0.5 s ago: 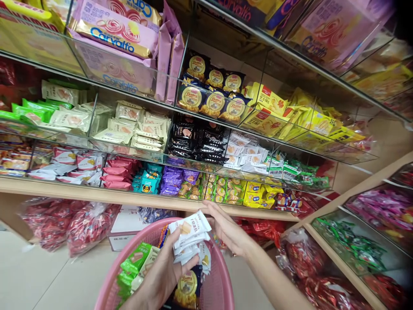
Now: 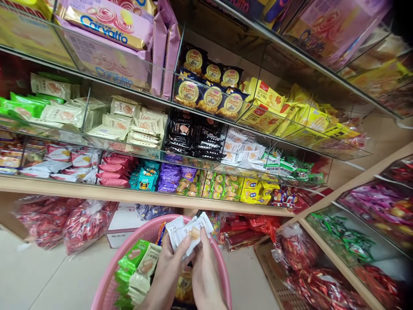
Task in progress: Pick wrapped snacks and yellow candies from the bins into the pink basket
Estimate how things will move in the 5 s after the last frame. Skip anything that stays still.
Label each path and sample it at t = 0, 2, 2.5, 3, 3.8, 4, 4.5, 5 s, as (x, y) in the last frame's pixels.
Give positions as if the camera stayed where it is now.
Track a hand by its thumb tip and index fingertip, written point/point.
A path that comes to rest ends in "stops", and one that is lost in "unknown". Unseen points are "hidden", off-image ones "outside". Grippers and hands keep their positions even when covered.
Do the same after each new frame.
stack of white snack packets: (188, 232) hidden hidden hidden (118, 257) (112, 259) (100, 271) (105, 271)
small bunch of white biscuit packets: hidden (234, 138) (236, 138) (279, 174) (229, 298) outside outside outside

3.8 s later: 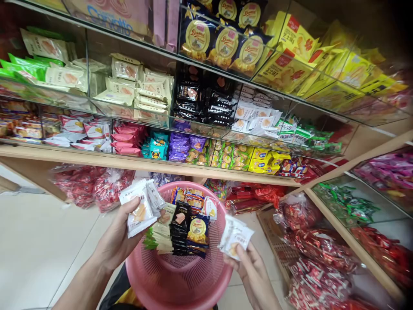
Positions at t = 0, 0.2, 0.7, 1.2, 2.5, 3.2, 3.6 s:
stack of white snack packets: (141, 205) (137, 206) (129, 213) (132, 213) (136, 216) stops
small bunch of white biscuit packets: (235, 238) (193, 260) (172, 270) stops
left hand: (143, 199)/(148, 187) (137, 198)/(144, 188) (129, 205)/(139, 195) (132, 206)/(143, 198) (137, 207)/(148, 199) stops
right hand: (237, 246)/(233, 234) (198, 269)/(196, 257) (177, 274)/(174, 268) (177, 273)/(174, 260) (181, 273)/(175, 260) (179, 279)/(174, 261) (181, 268)/(175, 263)

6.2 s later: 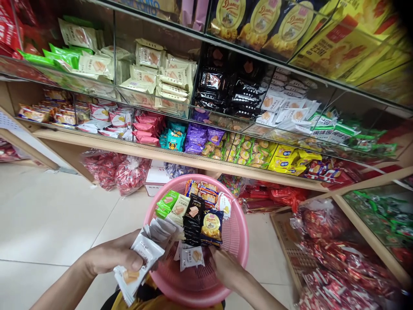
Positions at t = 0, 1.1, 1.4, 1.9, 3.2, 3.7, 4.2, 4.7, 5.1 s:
stack of white snack packets: (143, 258) (139, 255) (149, 249) (180, 224) (194, 222) (191, 223) (136, 207) (143, 212) (154, 216)
left hand: (135, 271)/(160, 256) (133, 261)/(154, 247) (141, 253)/(164, 237) (185, 220)/(191, 212) (176, 219)/(196, 208) (186, 217)/(192, 203) (139, 201)/(142, 187) (147, 206)/(148, 190) (157, 209)/(159, 195)
right hand: (214, 260)/(208, 253) (183, 262)/(178, 259) (184, 269)/(172, 258) (186, 249)/(204, 211) (197, 235)/(212, 203) (199, 233)/(216, 202) (202, 281)/(187, 241) (196, 263)/(180, 238) (189, 267)/(182, 240)

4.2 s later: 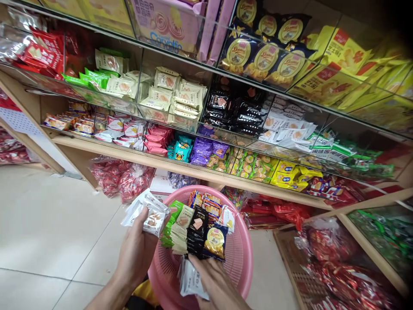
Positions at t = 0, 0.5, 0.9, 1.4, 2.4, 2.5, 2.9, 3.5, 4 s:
stack of white snack packets: (147, 214) (154, 219) (164, 224) (182, 230) (200, 227) (203, 228) (202, 265) (191, 266) (190, 265)
left hand: (150, 209)/(153, 195) (158, 213)/(158, 199) (167, 217)/(168, 204) (170, 220)/(186, 210) (176, 231)/(193, 214) (177, 233)/(194, 216) (141, 211)/(156, 201) (150, 222)/(163, 215) (177, 251)/(176, 240)
right hand: (206, 299)/(191, 254) (199, 279)/(184, 251) (192, 283)/(186, 253) (187, 257)/(202, 219) (197, 238)/(208, 208) (199, 238)/(210, 207) (210, 281)/(204, 238) (201, 277)/(190, 245) (197, 279)/(192, 248)

